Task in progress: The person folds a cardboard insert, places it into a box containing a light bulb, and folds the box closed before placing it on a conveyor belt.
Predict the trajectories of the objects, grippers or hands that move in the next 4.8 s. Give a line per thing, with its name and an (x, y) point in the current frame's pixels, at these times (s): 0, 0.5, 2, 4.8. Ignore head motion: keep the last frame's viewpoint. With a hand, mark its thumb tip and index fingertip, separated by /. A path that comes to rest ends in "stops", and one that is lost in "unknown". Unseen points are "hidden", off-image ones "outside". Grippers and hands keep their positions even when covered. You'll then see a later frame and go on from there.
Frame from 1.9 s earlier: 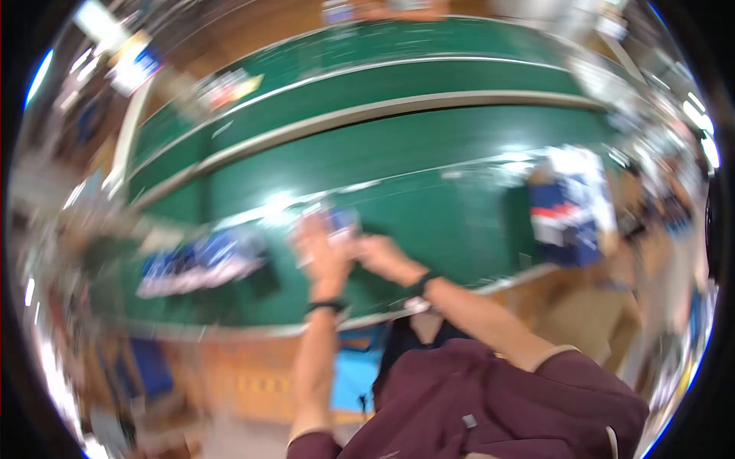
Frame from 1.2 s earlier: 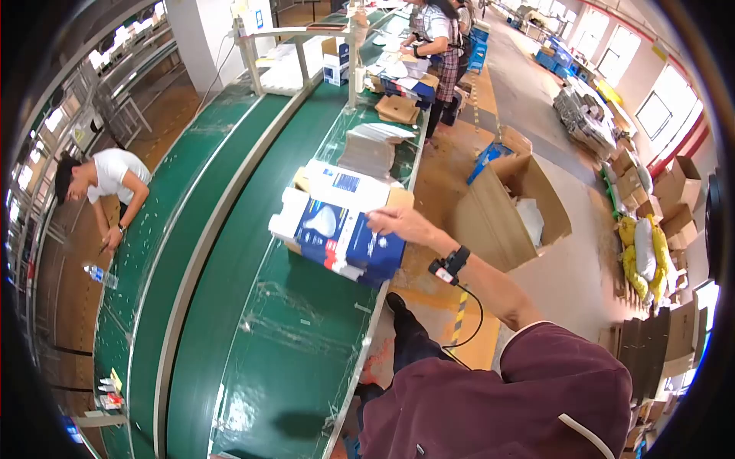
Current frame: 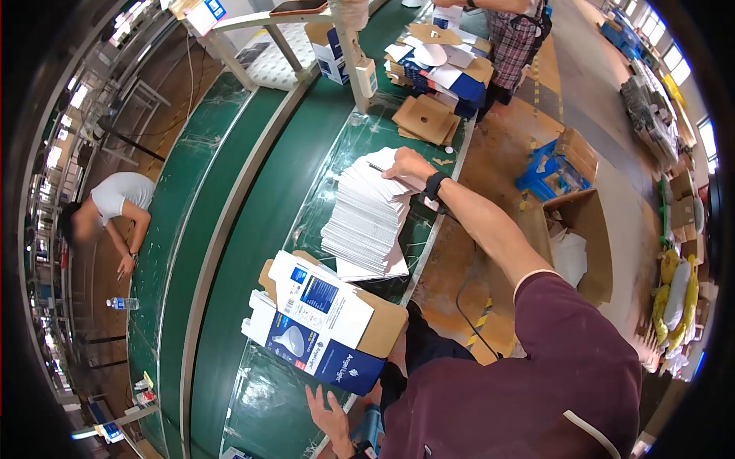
cardboard insert with round hole: (388, 166) (402, 167) (268, 433) hidden
left hand: (330, 395)/(320, 388) (321, 389)/(310, 380) (271, 435)/(251, 434) unknown
right hand: (384, 177)/(399, 170) (391, 171)/(403, 157) (276, 428)/(262, 423) unknown

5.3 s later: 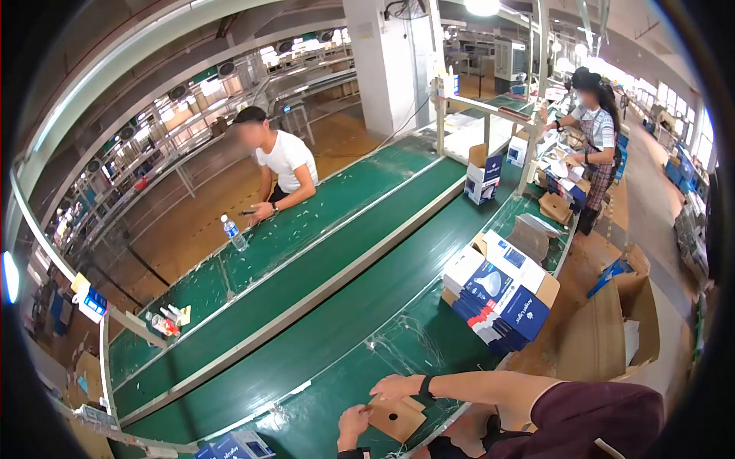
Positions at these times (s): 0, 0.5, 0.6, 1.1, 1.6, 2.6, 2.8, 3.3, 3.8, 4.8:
cardboard insert with round hole: (395, 418) (395, 415) (407, 409) (482, 356) (586, 243) (558, 206) stops
cardboard insert with round hole: hidden hidden hidden hidden (539, 228) (539, 228) (538, 229) (537, 225) (564, 206) (417, 398)
left hand: (368, 412)/(363, 412) (384, 429)/(376, 416) unknown
right hand: (379, 402)/(372, 396) (390, 416)/(383, 409) unknown

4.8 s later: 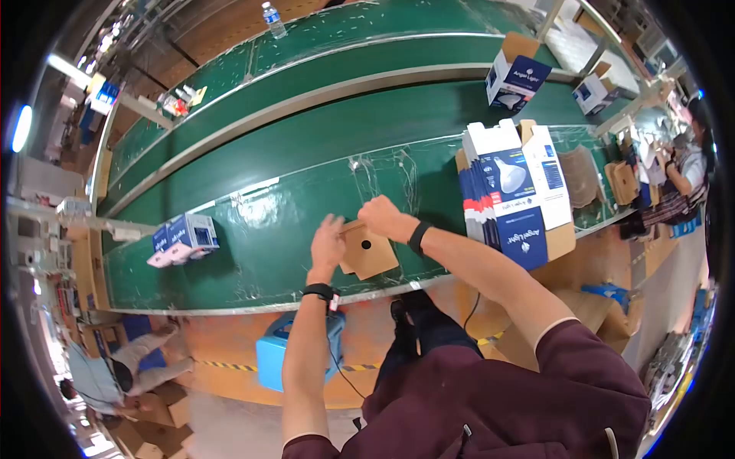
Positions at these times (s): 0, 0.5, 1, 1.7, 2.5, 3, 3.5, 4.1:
cardboard insert with round hole: (367, 248) (356, 251) (353, 242) (344, 253) (411, 247) (610, 277) (631, 205) (623, 180)
left hand: (340, 234)/(335, 213) (337, 235)/(325, 224) (341, 221)/(340, 217) (326, 237)/(324, 236) (402, 214)/(408, 209) (607, 275)/(603, 262) (631, 191)/(629, 190) (636, 178)/(631, 170)
right hand: (371, 227)/(370, 219) (363, 231)/(361, 227) (358, 227)/(352, 217) (356, 236)/(355, 228) (456, 231)/(469, 212) (622, 291)/(631, 284) (631, 259)/(634, 253) (604, 288)/(602, 284)

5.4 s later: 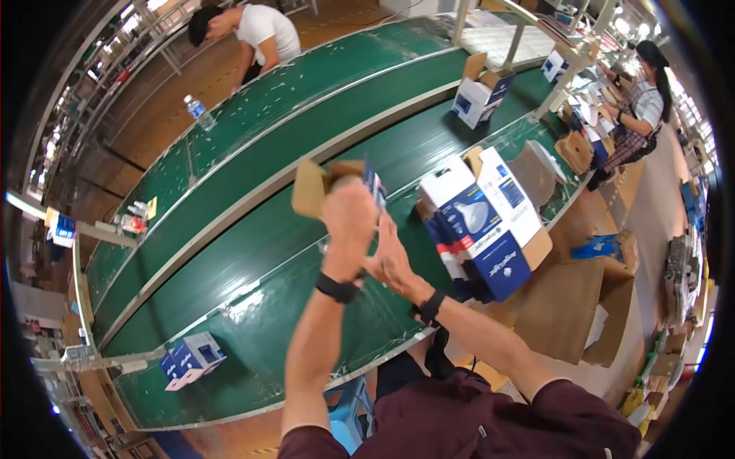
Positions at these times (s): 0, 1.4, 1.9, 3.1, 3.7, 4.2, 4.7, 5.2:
blue and white light bulb box: (354, 201) (341, 307) (345, 309) (349, 300) (340, 309) (344, 321) (338, 326) (340, 325)
left hand: (369, 187)/(363, 194) (336, 326)/(346, 318) (349, 321)/(348, 319) (342, 350)/(339, 348) (343, 357)/(338, 343) (339, 354)/(343, 339) (338, 358)/(336, 338) (331, 355)/(338, 344)
right hand: (353, 253)/(382, 209) (343, 330)/(334, 304) (348, 334)/(327, 312) (366, 343)/(362, 337) (346, 324)/(350, 293) (334, 329)/(315, 320) (335, 352)/(322, 332) (346, 348)/(335, 332)

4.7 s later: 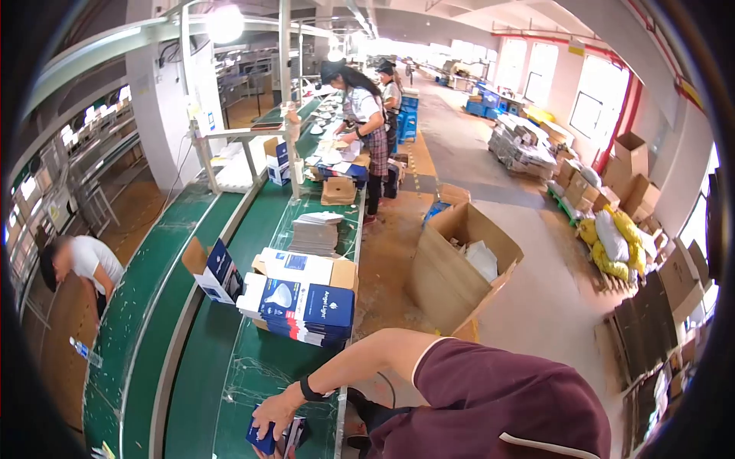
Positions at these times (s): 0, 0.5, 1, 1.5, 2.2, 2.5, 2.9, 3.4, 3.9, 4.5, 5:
blue and white light bulb box: (276, 431) (274, 431) (275, 430) (270, 428) (269, 429) (268, 428) (267, 429) (272, 429) outside outside outside
blue and white light bulb box: (216, 274) (216, 274) (216, 274) (216, 274) (216, 274) (216, 274) (216, 274) (216, 274) (216, 274) (216, 274) (197, 388)
left hand: (286, 445)/(270, 433) (288, 451)/(278, 437) (291, 454)/(277, 438) (284, 448)/(276, 443) (265, 439)/(249, 444) (261, 434)/(248, 436) (251, 430)/(238, 431) (262, 439)/(249, 442) outside outside (199, 425)/(181, 427)
right hand: (283, 444)/(265, 441) (284, 435)/(269, 432) (304, 428)/(284, 431) (294, 427)/(277, 424) (275, 423)/(270, 406) (271, 421)/(267, 405) (271, 422)/(265, 406) (275, 424)/(271, 412) outside (174, 377)/(168, 359) (214, 367)/(211, 370)

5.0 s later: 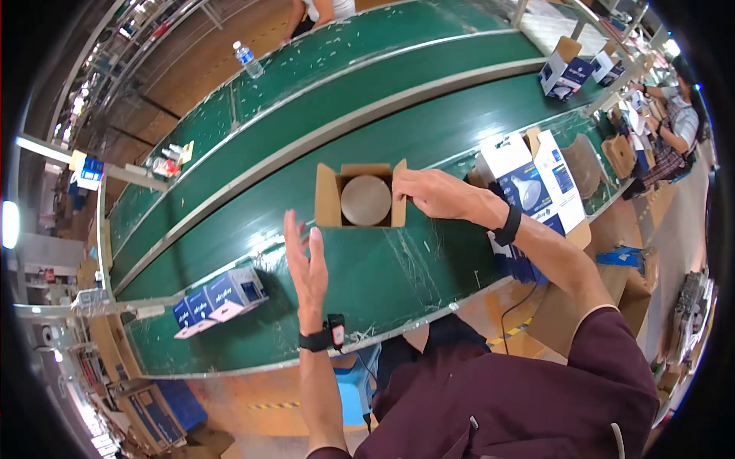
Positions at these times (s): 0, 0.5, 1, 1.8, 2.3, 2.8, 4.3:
blue and white light bulb box: (364, 197) (373, 260) (340, 264) (330, 275) (330, 274) (334, 269) (367, 282)
left hand: (321, 233)/(297, 214) (360, 291)/(346, 285) (342, 282)/(351, 284) (331, 305)/(341, 296) (315, 287)/(318, 275) (335, 319)/(318, 297) (362, 335)/(368, 316)
right hand: (409, 197)/(403, 198) (374, 330)/(364, 290) (349, 298)/(347, 287) (343, 315)/(319, 290) (335, 311)/(319, 286) (331, 316)/(327, 294) (360, 289)/(364, 263)

